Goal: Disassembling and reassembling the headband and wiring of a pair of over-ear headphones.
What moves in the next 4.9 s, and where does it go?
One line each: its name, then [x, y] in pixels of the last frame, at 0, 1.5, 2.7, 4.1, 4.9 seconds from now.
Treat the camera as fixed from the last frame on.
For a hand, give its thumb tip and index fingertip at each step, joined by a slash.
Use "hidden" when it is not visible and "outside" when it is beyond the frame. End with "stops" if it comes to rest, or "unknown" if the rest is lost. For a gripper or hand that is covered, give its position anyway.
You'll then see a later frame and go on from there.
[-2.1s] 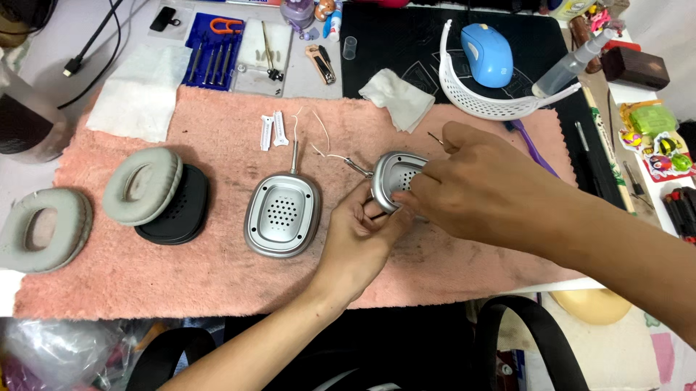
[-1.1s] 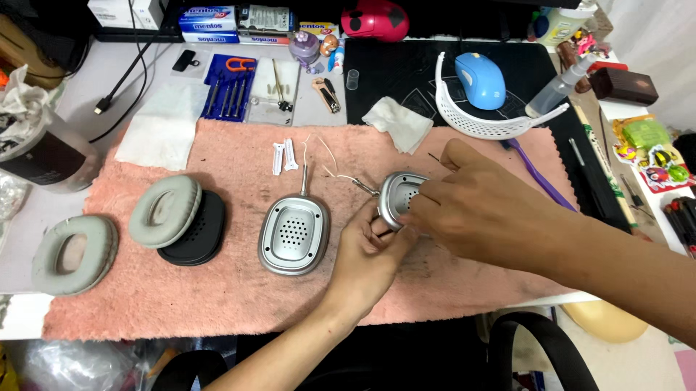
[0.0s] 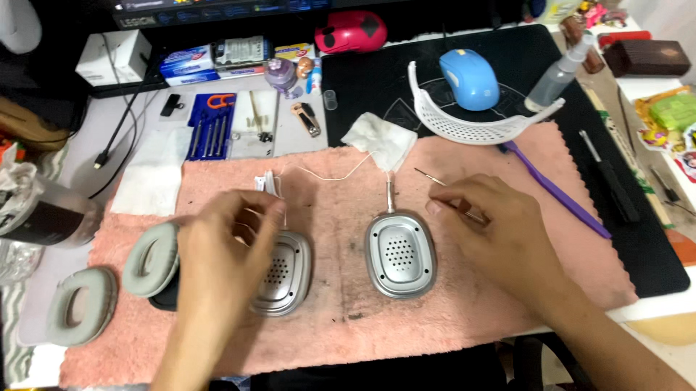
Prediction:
small white plastic clip: [260, 184] [264, 185] [303, 181] [298, 287] [286, 182]
left hand: [279, 211]/[277, 209] [245, 195]/[247, 185] [273, 225]/[260, 192] [276, 213]/[278, 167] [272, 209]/[277, 198]
right hand: [437, 208]/[431, 198] [349, 200]/[339, 182] [272, 190]/[264, 161] [267, 288]/[262, 280] [262, 181]/[258, 170]

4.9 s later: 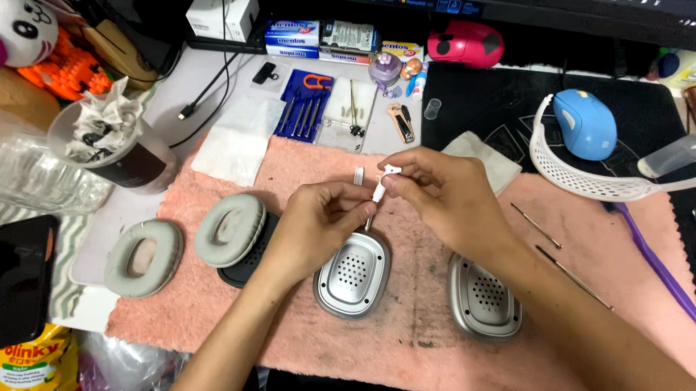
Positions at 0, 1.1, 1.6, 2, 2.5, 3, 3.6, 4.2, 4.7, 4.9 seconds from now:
white perforated headband: [582, 182] [582, 182] [589, 177] [570, 144] [456, 175] [431, 153] [450, 113] [444, 125] [440, 118] [449, 116]
small white plastic clip: [384, 184] [417, 243] stops
left hand: [376, 210]/[382, 200] [391, 223]/[388, 205] [388, 173]/[388, 171] [421, 164]/[458, 171] [371, 182]/[419, 216] [370, 192]/[403, 194] [393, 143]/[405, 155] [395, 156]/[405, 140] [383, 130]/[398, 142] [386, 141]/[401, 130]
right hand: [384, 182]/[380, 169] [638, 199]/[634, 194] [667, 182]/[656, 207] [688, 196]/[675, 175] [528, 244]/[551, 227] [552, 234]/[511, 190] [514, 133]/[488, 125] [491, 156]/[472, 136] [494, 155]/[478, 137] [501, 153]/[488, 152]

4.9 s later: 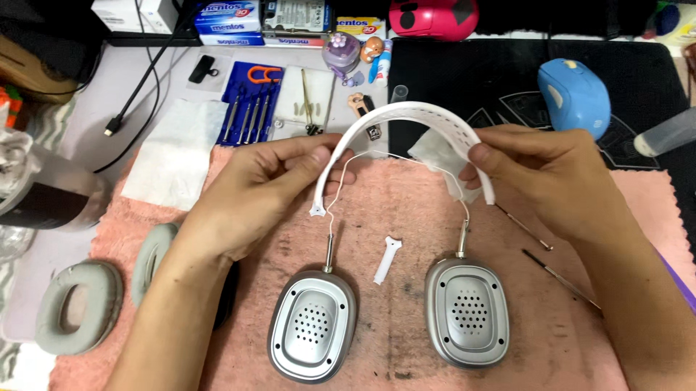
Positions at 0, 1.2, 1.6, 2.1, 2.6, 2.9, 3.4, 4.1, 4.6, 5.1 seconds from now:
silver ear cup: [312, 325] [312, 325] [312, 325] [312, 325] [313, 326] [314, 327] [312, 327] [312, 318] [320, 324] [335, 324]
white perforated headband: [411, 111] [410, 125] [407, 132] [405, 133] [405, 134] [379, 137] [332, 150] [274, 243] [308, 203] [382, 170]
left hand: [329, 157]/[352, 136] [331, 163]/[359, 154] [328, 186]/[340, 155] [338, 252]/[335, 192] [334, 257]/[333, 211] [327, 259]/[328, 215] [332, 257]/[334, 223] [282, 264]/[254, 285] [280, 259]/[290, 218] [285, 265]/[283, 226]
right hand: [474, 154]/[459, 152] [472, 154]/[461, 143] [470, 159]/[464, 154] [472, 155]/[460, 154] [478, 161]/[469, 146] [451, 177]/[448, 160] [387, 188]/[340, 167] [414, 273]/[476, 142] [313, 346]/[324, 307] [322, 357]/[328, 305]

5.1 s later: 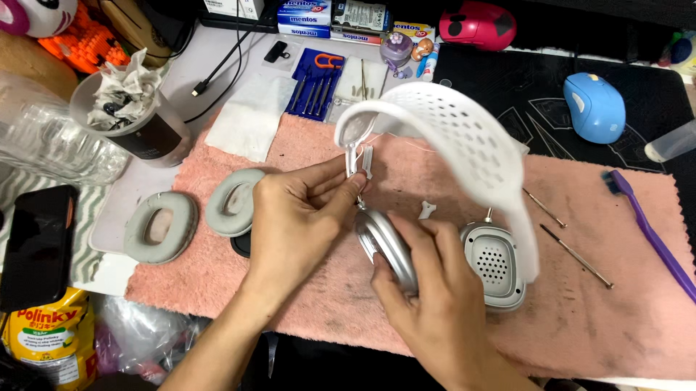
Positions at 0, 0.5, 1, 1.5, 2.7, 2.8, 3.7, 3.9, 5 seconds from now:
silver ear cup: [493, 265] [493, 265] [494, 266] [501, 266] [501, 282] stops
silver ear cup: [386, 250] [360, 260] [375, 255] [386, 244] [387, 246] [390, 244] [400, 267] [399, 266] [393, 262]
white perforated headband: [446, 119] [448, 122] [445, 127] [455, 114] [447, 127] [448, 126] [464, 141] [463, 140] [446, 133]
thin white headphone wire: [419, 147] [419, 147] [419, 147] [419, 147] [419, 147] [419, 147] [464, 162] [461, 159] [432, 164]
left hand: [364, 183]/[363, 156] [348, 189]/[356, 160] [364, 184]/[370, 198] [380, 178]/[385, 180] [379, 180]/[381, 192] [381, 179]/[385, 184] [396, 207]/[400, 195] [396, 207]/[394, 193] [389, 197]/[387, 191]
right hand: [381, 262]/[393, 218] [391, 300]/[394, 246] [490, 287]/[523, 247] [523, 204]/[516, 175] [498, 233]/[489, 186] [495, 229]/[484, 191] [517, 211]/[501, 209] [515, 207]/[498, 202] [463, 179]/[470, 182]

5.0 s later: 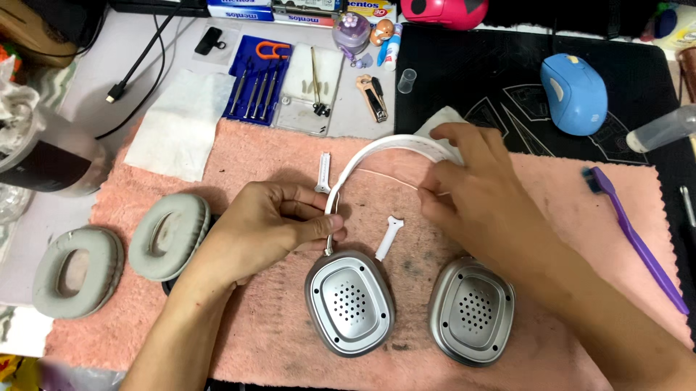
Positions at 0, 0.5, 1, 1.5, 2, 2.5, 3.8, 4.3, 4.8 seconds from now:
white perforated headband: [405, 142] [399, 141] [404, 142] [403, 141] [405, 140] [403, 141] [412, 141] [414, 144] [418, 147]
small white plastic clip: [388, 238] [388, 238] [390, 243] [360, 212] [342, 208] [342, 197] stops
thin white headphone wire: [391, 178] [399, 165] [399, 165] [399, 165] hidden hidden [373, 163] [379, 163] [379, 180]
left hand: [342, 224]/[341, 214] [338, 229]/[340, 214] [340, 231]/[343, 211] [327, 207]/[341, 210] [330, 209]/[345, 207] [336, 221]/[346, 208] stops
right hand: [427, 195]/[435, 198] [421, 200]/[417, 194] [390, 244]/[391, 238] [367, 205]/[358, 206] [344, 202]/[345, 192] [342, 202]/[355, 187] [379, 169]/[392, 164] [387, 173]/[400, 171] [394, 193]/[408, 195]

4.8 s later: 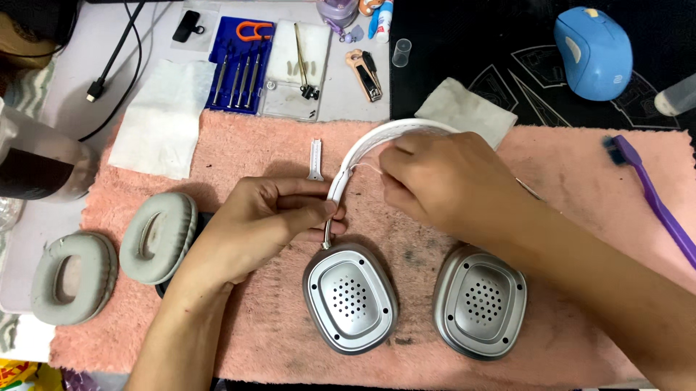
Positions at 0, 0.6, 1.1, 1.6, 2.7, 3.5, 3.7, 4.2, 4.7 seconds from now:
white perforated headband: [413, 127] [412, 128] [396, 124] [395, 126] [397, 112] [404, 114] [403, 110] [399, 114] [418, 110]
small white plastic clip: [340, 187] [343, 186] [355, 198] stops
thin white headphone wire: [372, 166] [470, 175] stops
left hand: [330, 215]/[344, 201] [338, 196]/[345, 204] [334, 189]/[350, 190] [333, 191]/[349, 193] [317, 175]/[340, 204] [330, 207]/[347, 202] [329, 204]/[345, 206] [337, 207]/[350, 197] [329, 208]/[344, 201]
right hand: [390, 179]/[407, 180] [433, 136]/[435, 129] [430, 118]/[413, 121] [431, 117]/[410, 124] [421, 114]/[415, 101] [435, 118]/[420, 105] [426, 112]/[414, 97] [412, 109]/[405, 62] [345, 208]/[378, 210]

